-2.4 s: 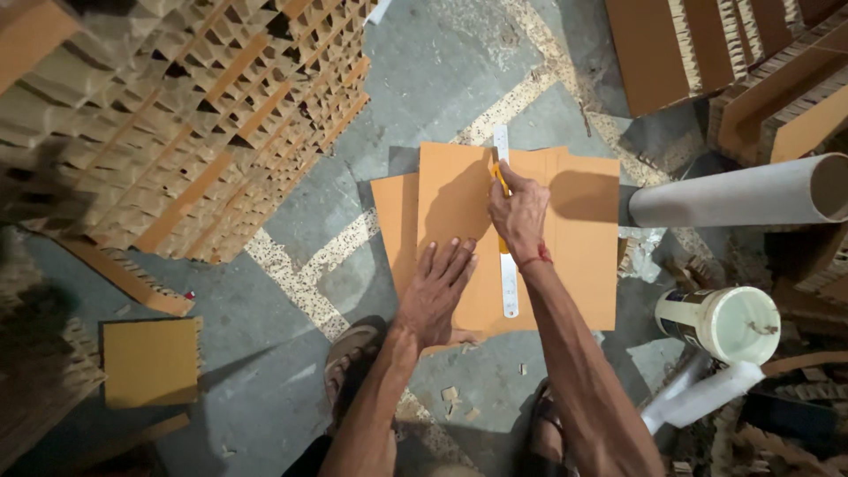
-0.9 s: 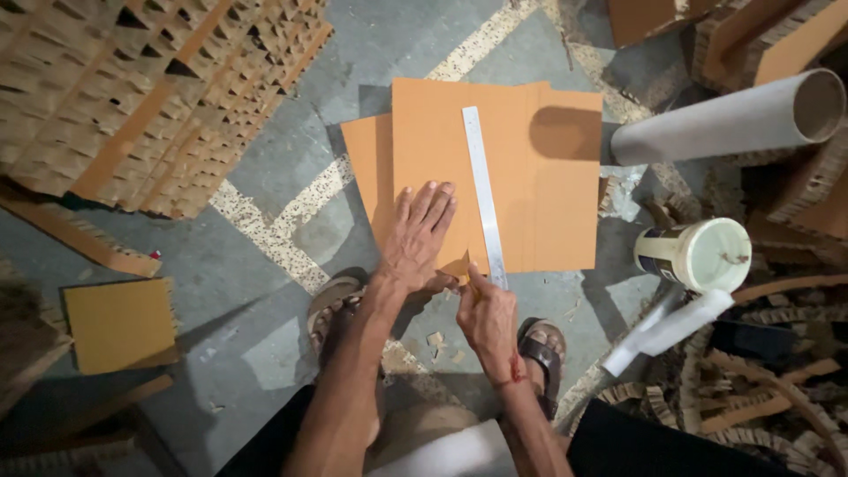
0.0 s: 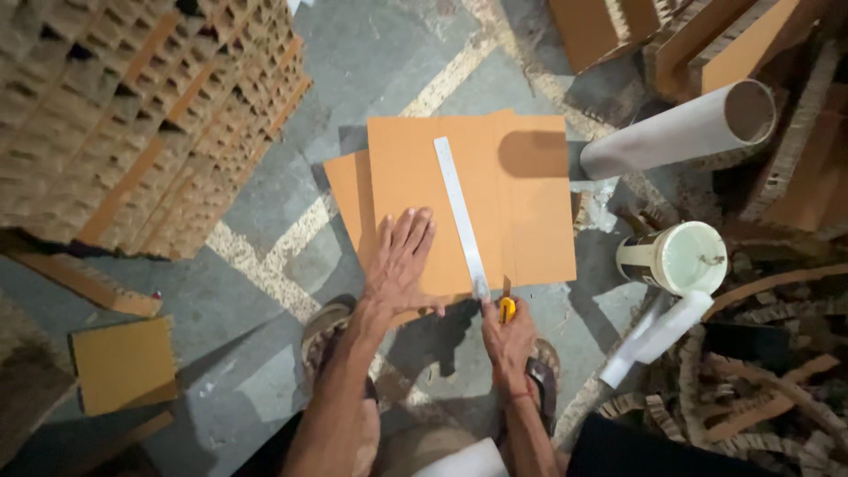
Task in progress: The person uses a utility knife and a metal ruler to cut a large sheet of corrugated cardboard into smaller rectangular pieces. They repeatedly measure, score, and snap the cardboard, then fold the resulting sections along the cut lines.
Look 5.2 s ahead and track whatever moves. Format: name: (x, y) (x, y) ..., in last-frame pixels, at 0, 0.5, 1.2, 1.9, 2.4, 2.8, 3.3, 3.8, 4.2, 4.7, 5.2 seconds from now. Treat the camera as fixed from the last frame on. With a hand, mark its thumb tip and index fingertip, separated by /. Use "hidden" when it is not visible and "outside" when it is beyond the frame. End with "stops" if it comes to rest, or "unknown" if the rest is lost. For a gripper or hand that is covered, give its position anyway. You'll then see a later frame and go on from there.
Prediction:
yellow utility knife: (507, 311) (470, 326) (472, 322) stops
metal ruler: (461, 219) (452, 210) (451, 197) (453, 194) (451, 192) stops
left hand: (444, 317)/(428, 224) (454, 281)/(444, 216) (452, 270)/(443, 207) (452, 264)/(446, 207) (450, 265)/(444, 207) (449, 262)/(444, 204) (450, 262)/(441, 203) (451, 261)/(441, 203) (450, 261)/(441, 203) (448, 263)/(442, 193) (441, 258)/(441, 160)
right hand: (490, 301)/(505, 304) (463, 297)/(464, 303) (463, 290)/(465, 301) stops

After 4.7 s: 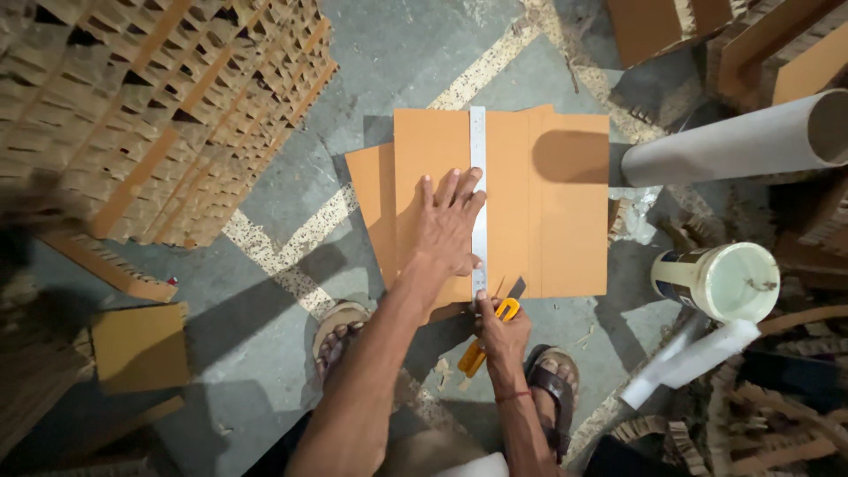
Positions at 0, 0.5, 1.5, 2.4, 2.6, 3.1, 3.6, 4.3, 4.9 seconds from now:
left hand: (475, 269)/(476, 193) (468, 263)/(479, 157) stops

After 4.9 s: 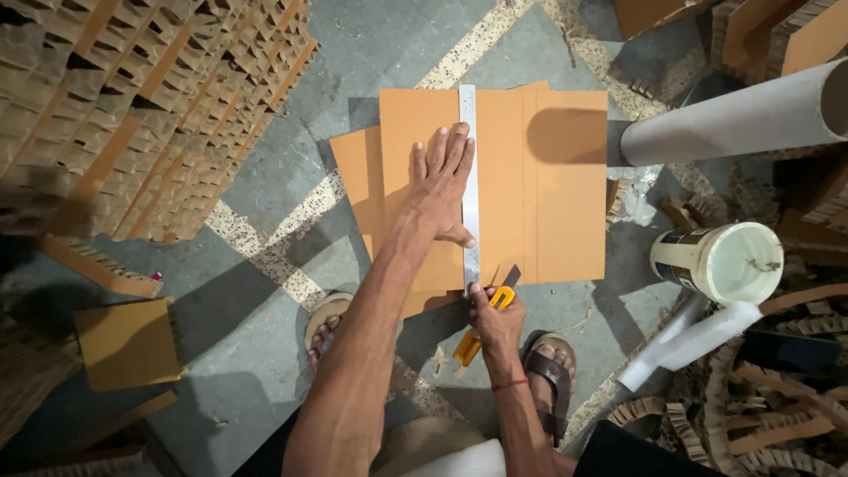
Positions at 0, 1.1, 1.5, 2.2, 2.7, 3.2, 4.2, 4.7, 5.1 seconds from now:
yellow utility knife: (488, 317) (486, 316) (487, 314) (486, 315) (485, 313) (487, 313) (501, 319) (510, 201) (484, 130)
left hand: (467, 247)/(465, 140) (467, 246)/(464, 139) (467, 245)/(465, 138) (468, 244)/(465, 137) (468, 244)/(464, 136) (471, 244)/(465, 135) (463, 240)/(463, 135) (457, 227)/(458, 136) (459, 244)/(460, 133)
right hand: (475, 286)/(486, 294) (474, 286)/(484, 293) (473, 286)/(483, 294) (474, 285)/(484, 293) (472, 285)/(483, 292) (473, 283)/(483, 290) (485, 287)/(487, 293) (501, 210)/(514, 187) (476, 129)/(491, 109)

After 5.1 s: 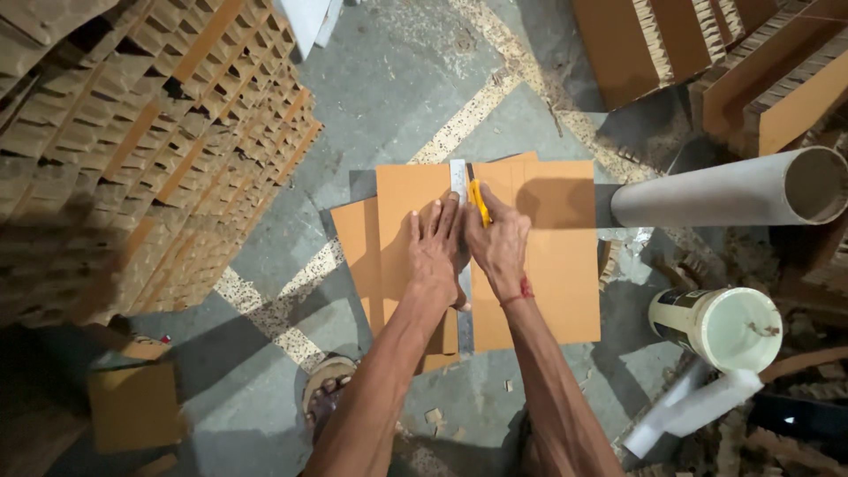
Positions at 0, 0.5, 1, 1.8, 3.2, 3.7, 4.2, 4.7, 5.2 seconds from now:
yellow utility knife: (480, 204) (480, 195) (476, 191) (483, 288) (489, 393) (505, 386) (501, 373) (535, 388) (564, 384)
metal ruler: (464, 257) (466, 251) (463, 250) (465, 256) (468, 260) (465, 258) (473, 268) (511, 280) (547, 265)
left hand: (460, 310)/(458, 205) (466, 309)/(462, 205) (467, 309)/(458, 205) (462, 298)/(458, 206) (466, 313)/(459, 207) (461, 312)/(456, 211) (474, 316)/(451, 214) (452, 386)/(451, 284) (457, 377)/(453, 281)
right hand: (473, 204)/(486, 184) (475, 195)/(480, 177) (472, 192)/(473, 173) (483, 291)/(483, 268) (487, 396)/(487, 369) (496, 394)/(509, 376) (483, 354)/(495, 357) (520, 363)/(525, 372) (551, 357)/(564, 360)

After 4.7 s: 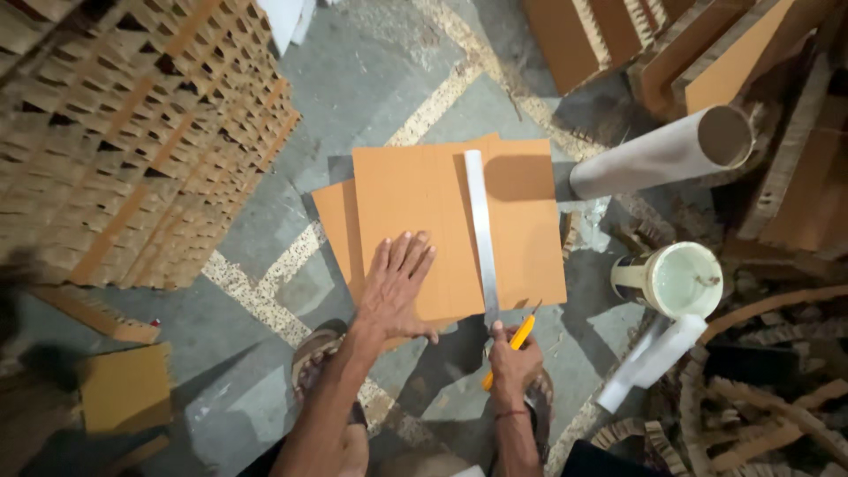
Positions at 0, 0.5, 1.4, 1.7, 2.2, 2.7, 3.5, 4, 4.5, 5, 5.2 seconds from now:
yellow utility knife: (514, 344) (539, 335) (445, 164) (443, 160) (447, 169) (453, 265) (450, 346) (462, 329) (437, 162) stops
metal ruler: (482, 240) (515, 227) stops
left hand: (436, 341)/(428, 247) (440, 332)/(430, 244) (440, 317)/(430, 233) (440, 319)/(430, 234) (440, 321)/(431, 237) (435, 317)/(427, 241) (436, 323)/(424, 244) (434, 320)/(425, 240) (426, 317)/(423, 231) (435, 313)/(422, 230) (435, 318)/(422, 230)
right hand: (499, 324)/(505, 331) (525, 311)/(537, 314) (438, 166)/(445, 144) (439, 164)/(442, 143) (447, 174)/(447, 156) (453, 272)/(453, 252) (447, 356)/(453, 331) (461, 340)/(467, 315) (434, 169)/(443, 149) stops

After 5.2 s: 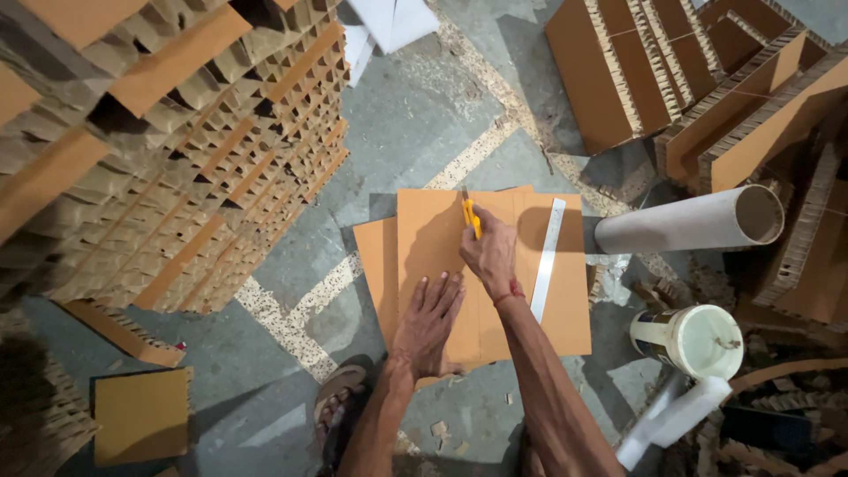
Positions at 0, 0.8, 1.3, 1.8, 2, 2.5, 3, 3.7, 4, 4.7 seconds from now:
yellow utility knife: (472, 219) (473, 318) (470, 396) (469, 416) (495, 423) (530, 287) (520, 239) (525, 360) (527, 395) (535, 245)
left hand: (463, 375)/(456, 286) (454, 362)/(454, 293) (441, 374)/(460, 303) (447, 402)/(465, 307) (450, 402)/(467, 307) (473, 396)/(468, 306) (474, 392)/(473, 304) (450, 377)/(466, 309) (459, 378)/(468, 312) (469, 387)/(470, 307)
right hand: (469, 228)/(474, 209) (469, 328)/(472, 312) (468, 411)/(469, 385) (465, 431)/(471, 401) (496, 436)/(501, 411) (525, 293)/(535, 274) (519, 246)/(521, 228) (525, 371)/(526, 350) (530, 413)/(528, 384) (535, 252)/(542, 234)

